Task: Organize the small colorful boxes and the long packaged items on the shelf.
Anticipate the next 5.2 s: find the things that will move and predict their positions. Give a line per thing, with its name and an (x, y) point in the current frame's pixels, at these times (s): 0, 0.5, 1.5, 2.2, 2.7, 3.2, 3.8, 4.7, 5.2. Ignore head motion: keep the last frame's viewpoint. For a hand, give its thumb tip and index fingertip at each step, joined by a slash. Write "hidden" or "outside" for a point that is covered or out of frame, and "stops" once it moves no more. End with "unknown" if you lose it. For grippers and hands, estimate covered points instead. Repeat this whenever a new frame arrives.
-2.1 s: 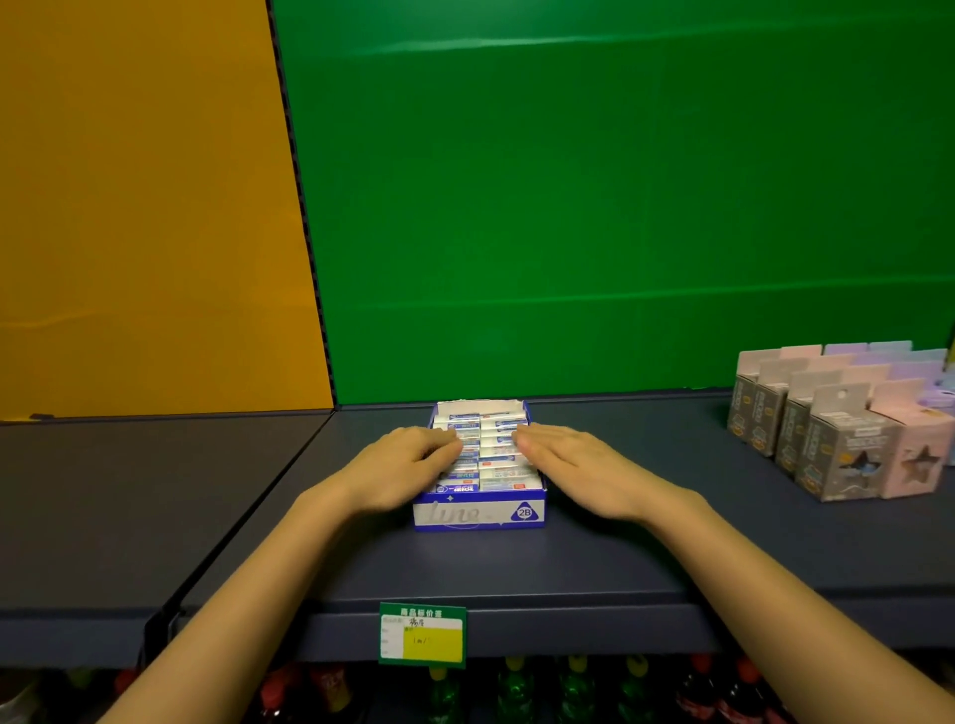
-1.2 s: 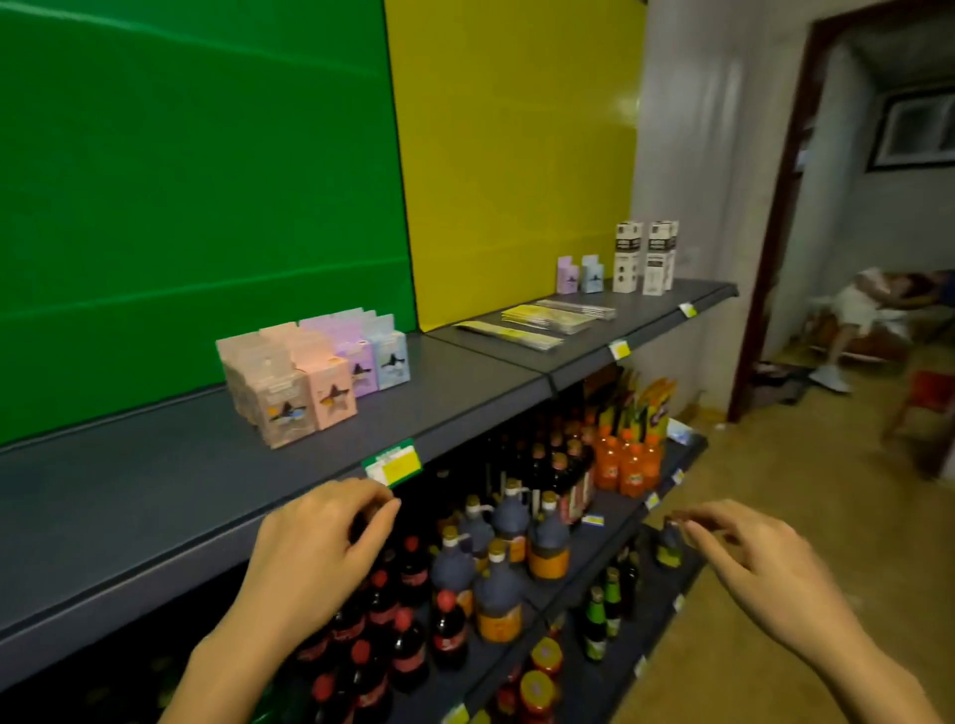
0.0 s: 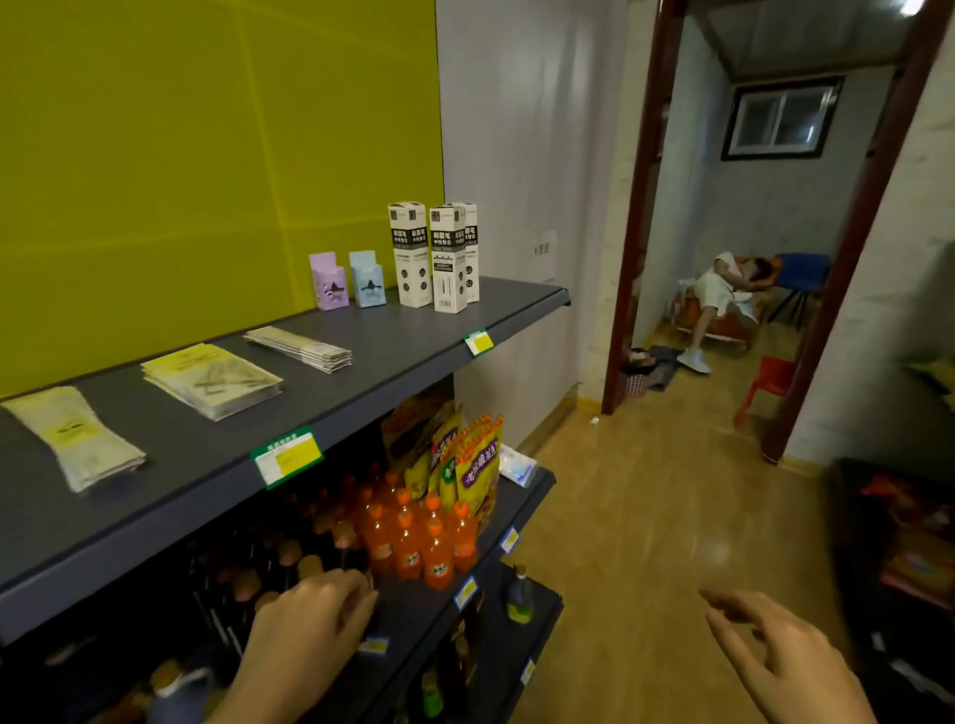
small purple box with star window: (328, 282) (328, 282) (328, 282) (332, 283) (294, 238) (90, 422) hidden outside outside
small light blue box with star window: (367, 281) (367, 281) (367, 281) (370, 287) (362, 254) (291, 308) outside outside outside
left hand: (385, 576)/(383, 575) (454, 468)/(438, 476) (350, 260)/(329, 245) (340, 286)/(325, 270) (309, 241)/(286, 218) (164, 414)/(72, 395) unknown
right hand: (693, 613)/(684, 598) (614, 421)/(601, 416) (379, 266)/(368, 244) (364, 272)/(350, 252) (358, 252)/(342, 220) (291, 298)/(254, 257) outside outside outside

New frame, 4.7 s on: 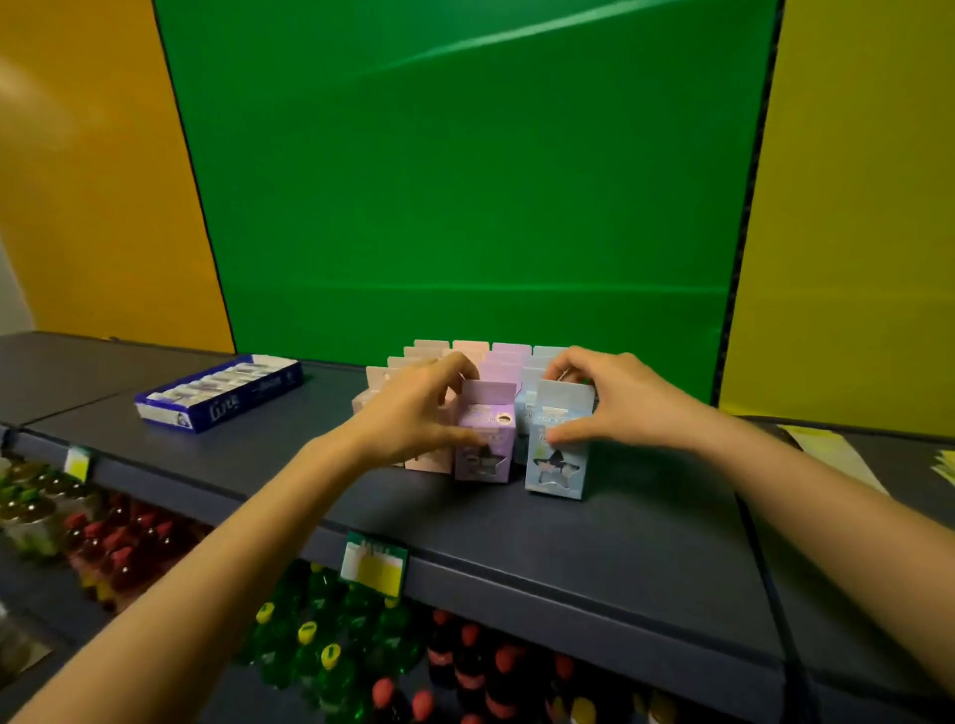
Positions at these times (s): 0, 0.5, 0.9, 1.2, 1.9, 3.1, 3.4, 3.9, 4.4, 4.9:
small light blue box with star window: (560, 443) (544, 441) (543, 439) stops
left hand: (487, 436)/(476, 388) (466, 425)/(482, 375) (417, 370)/(422, 324) (353, 358)/(391, 373) (364, 340)/(416, 366) (413, 453)/(403, 364) (412, 452)/(409, 370) (393, 466)/(394, 378) (506, 416)/(532, 386) (853, 476)/(801, 447)
right hand: (543, 434)/(540, 379) (538, 428)/(548, 369) (535, 400)/(568, 359) (588, 377)/(570, 389) (606, 355)/(577, 382) (509, 462)/(525, 402) (521, 464)/(530, 403) (548, 475)/(559, 407) (894, 476)/(868, 434) (926, 530)/(929, 501)

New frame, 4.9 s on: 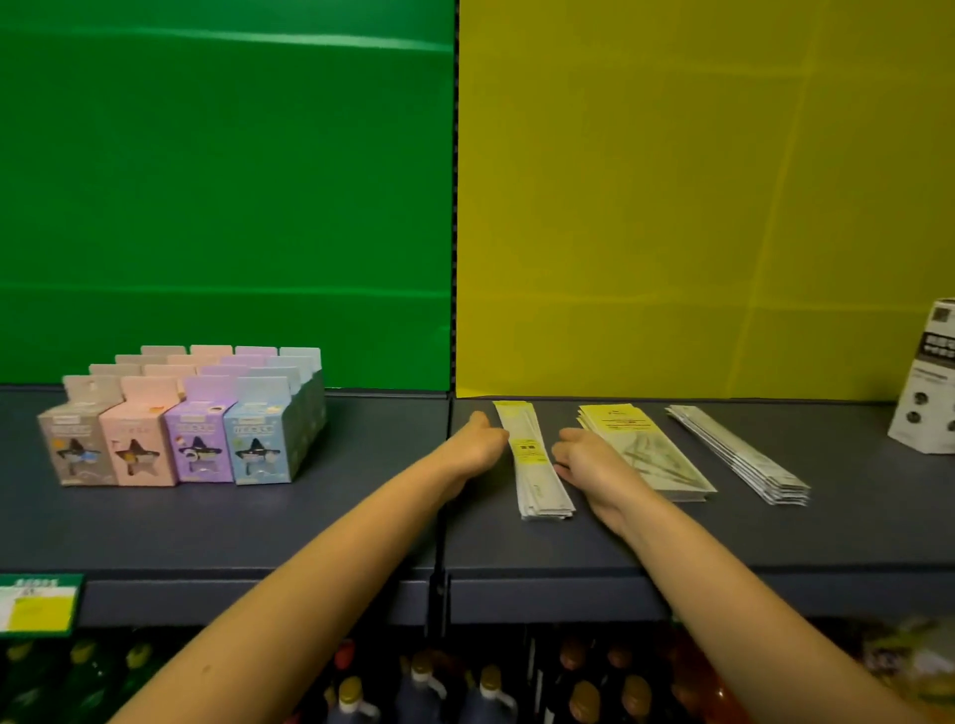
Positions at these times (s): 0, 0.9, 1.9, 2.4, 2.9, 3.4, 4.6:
stack of long rulers in yellow-label sleeves: (531, 457) (534, 458) (498, 451) stops
stack of packaged set squares: (648, 449) (648, 449) (631, 451) stops
tall white pen refill box: (931, 376) (931, 376) (931, 376) (931, 376) (931, 376) (931, 376) outside
left hand: (508, 428)/(488, 413) (538, 421)/(555, 437) (639, 429)/(606, 409) (768, 438)/(738, 434) (769, 440)/(743, 441) (919, 402)/(896, 382) outside
right hand: (546, 457)/(559, 439) (556, 420)/(535, 432) (692, 428)/(670, 419) (788, 443)/(753, 445) (775, 439)/(743, 440) outside outside

